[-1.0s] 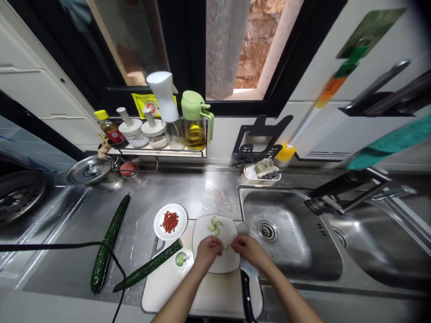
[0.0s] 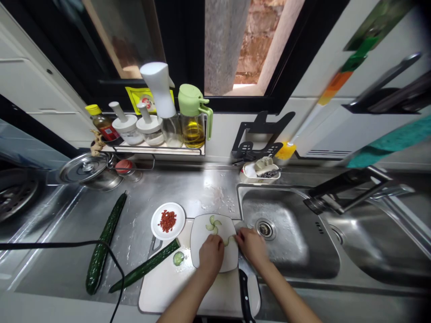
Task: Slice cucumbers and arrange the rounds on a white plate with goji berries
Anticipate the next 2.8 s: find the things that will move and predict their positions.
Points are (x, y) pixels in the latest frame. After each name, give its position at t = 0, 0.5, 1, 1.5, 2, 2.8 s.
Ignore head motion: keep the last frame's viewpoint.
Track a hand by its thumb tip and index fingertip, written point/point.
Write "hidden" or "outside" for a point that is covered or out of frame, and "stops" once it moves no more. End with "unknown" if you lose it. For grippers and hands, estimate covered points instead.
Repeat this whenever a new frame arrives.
left hand: (220, 242)/(222, 242) (220, 243)/(222, 245) (212, 244)/(216, 245) (173, 262)/(174, 257) stops
right hand: (238, 235)/(240, 239) (236, 253)/(233, 241) (235, 254)/(233, 241) (225, 258)/(222, 248) (222, 262)/(219, 253) (219, 263)/(215, 255)

